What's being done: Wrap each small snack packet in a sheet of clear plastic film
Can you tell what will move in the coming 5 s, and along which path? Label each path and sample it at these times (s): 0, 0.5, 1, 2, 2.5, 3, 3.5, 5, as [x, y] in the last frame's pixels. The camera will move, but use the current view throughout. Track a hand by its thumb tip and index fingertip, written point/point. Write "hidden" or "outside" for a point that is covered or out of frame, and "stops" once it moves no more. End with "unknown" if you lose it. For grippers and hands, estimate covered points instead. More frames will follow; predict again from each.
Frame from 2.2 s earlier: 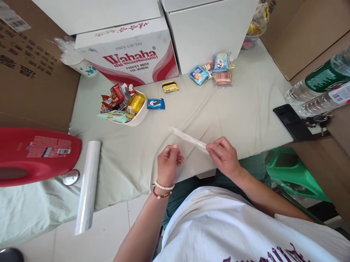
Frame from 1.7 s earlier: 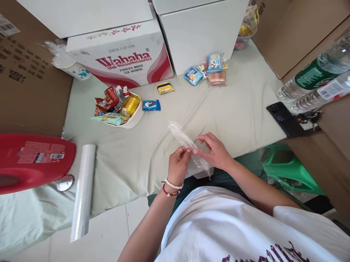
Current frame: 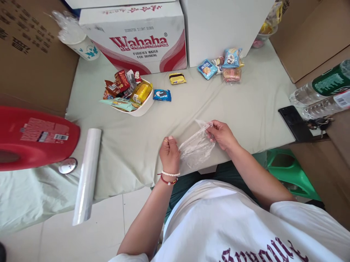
clear plastic film sheet: [195, 146] [199, 144] [199, 146] [199, 148] [189, 136] [193, 133] [189, 125] [192, 129]
left hand: [175, 135]/[177, 145] [184, 129]/[184, 137] [188, 132]/[188, 136] [185, 135]/[187, 148] [158, 121]/[171, 132] [184, 148]/[177, 147] [181, 137]/[175, 140] [176, 148]/[180, 137]
right hand: [204, 126]/[208, 128] [203, 129]/[203, 125] [200, 128]/[199, 124] [204, 120]/[203, 125] [205, 118]/[214, 108] [208, 115]/[211, 107] [194, 131]/[199, 129] [214, 120]/[217, 121]

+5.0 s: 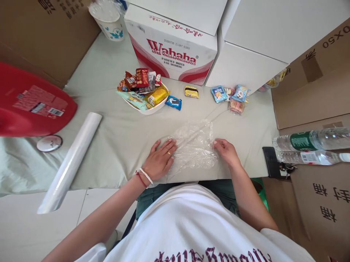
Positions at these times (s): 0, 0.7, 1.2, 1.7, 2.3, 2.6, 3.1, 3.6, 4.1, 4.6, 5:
dark blue snack packet: [174, 103] [174, 103] [173, 103] [208, 135] [193, 144] [193, 144] [195, 144] stops
left hand: [172, 157]/[179, 147] [177, 157]/[177, 140] [179, 158]/[178, 139] [180, 159]/[174, 137] [175, 150]/[167, 135] [175, 139]/[175, 141] [182, 144]/[172, 143] [174, 137]/[172, 139] [175, 139]/[171, 145] [171, 129]/[168, 139] [180, 130]/[172, 130]
right hand: [213, 142]/[214, 142] [220, 139]/[225, 139] [177, 111]/[175, 99] [210, 127]/[209, 132] [193, 150]/[189, 141] [193, 149]/[189, 141] [194, 148]/[190, 140] stops

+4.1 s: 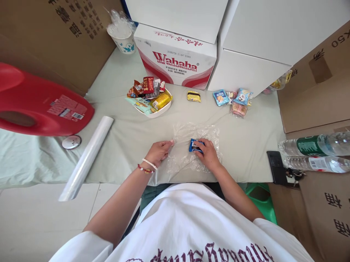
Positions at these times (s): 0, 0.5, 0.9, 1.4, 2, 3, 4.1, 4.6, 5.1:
dark blue snack packet: [196, 146] [196, 145] [196, 145] [196, 146] [212, 147] [190, 148] stops
yellow snack packet with dark stripe: [194, 97] [194, 97] [194, 97] [194, 97] [194, 97] [194, 97] [193, 147] stops
left hand: [175, 141]/[172, 146] [172, 132]/[169, 141] [181, 133]/[174, 132] [164, 128]/[161, 129] [184, 155]/[183, 139] [180, 157]/[179, 139] [180, 159]/[177, 137] [178, 157]/[179, 139] [162, 167]/[174, 152]
right hand: [196, 150]/[193, 142] [196, 150]/[193, 142] [195, 150]/[193, 142] [195, 150]/[193, 142] [213, 150]/[211, 140] [197, 111]/[197, 101] [194, 153]/[190, 140] [188, 154]/[191, 138] [210, 182]/[206, 172]

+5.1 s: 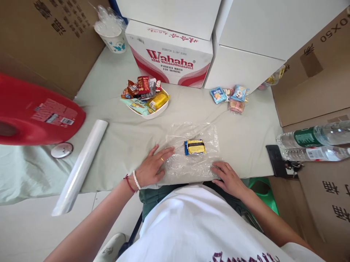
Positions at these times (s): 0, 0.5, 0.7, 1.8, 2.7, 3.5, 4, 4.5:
clear plastic film sheet: [192, 151] [195, 144] [194, 140] [189, 140] [185, 144] [199, 144] [197, 143] [187, 141]
yellow snack packet with dark stripe: [196, 147] [196, 147] [196, 147] [195, 145] [190, 144] [192, 143] [191, 142] [186, 139]
left hand: [165, 169]/[176, 153] [169, 157]/[173, 156] [172, 147]/[172, 151] [192, 152]/[198, 146] [163, 136]/[166, 136] [195, 151]/[198, 143] [193, 155]/[201, 142] [192, 154]/[197, 145]
right hand: [214, 180]/[210, 170] [222, 160]/[218, 160] [221, 145]/[218, 145] [196, 136]/[195, 135] [194, 152]/[183, 149] [206, 163]/[198, 160] [210, 140]/[213, 141] [188, 137]/[190, 141]

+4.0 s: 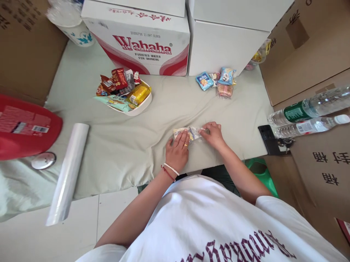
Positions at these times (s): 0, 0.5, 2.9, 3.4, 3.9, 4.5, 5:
clear plastic film sheet: [188, 135] [177, 133] [212, 90] stops
dark blue snack packet: [183, 135] [177, 136] [212, 89] stops
white square plastic bowl: [130, 101] [130, 101] [149, 110] [170, 128] [192, 145] [249, 110] [244, 107]
bunch of assorted snack packets: [122, 89] [122, 89] [145, 101] [159, 96] [172, 92] stops
small scrap of crumpled plastic film: [60, 4] [60, 4] [60, 4] [60, 4] [60, 4] [60, 4] outside
left hand: [184, 147]/[191, 132] [183, 146]/[188, 136] [150, 124]/[152, 125] unknown
right hand: [201, 128]/[203, 129] [176, 129]/[179, 132] [232, 136]/[231, 140] [230, 140]/[229, 144] [220, 158]/[208, 154] [245, 121]/[246, 115] [204, 142]/[204, 138]

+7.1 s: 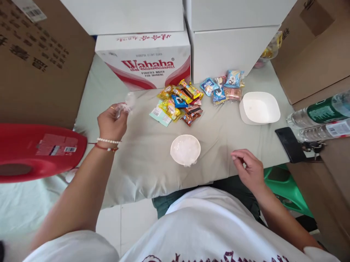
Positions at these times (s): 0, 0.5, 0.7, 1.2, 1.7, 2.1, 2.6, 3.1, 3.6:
white paper cup with blue pattern: [185, 151] [185, 151] [185, 151] [187, 150] [188, 153] [186, 157] [124, 108] [187, 117] [214, 116]
large wad of crumpled plastic film: [185, 150] [185, 150] [185, 150] [188, 153] [191, 156] [231, 136] [234, 145] [201, 143] [196, 136]
small scrap of crumpled plastic film: [125, 106] [184, 208] [185, 166] hidden hidden hidden hidden hidden hidden
left hand: [129, 109]/[130, 109] [178, 192]/[175, 177] [176, 163]/[166, 150] [185, 162]/[179, 145] [179, 157]/[176, 147] [173, 153]/[175, 152] [119, 118]/[116, 118] [186, 129]/[179, 128] [205, 145]/[207, 136]
right hand: [235, 158]/[230, 157] [204, 176]/[196, 175] [191, 157]/[182, 143] [186, 159]/[183, 151] [192, 161]/[189, 147] [233, 136]/[231, 133] [237, 145]/[240, 139] [200, 142]/[206, 140] [218, 140]/[219, 132]

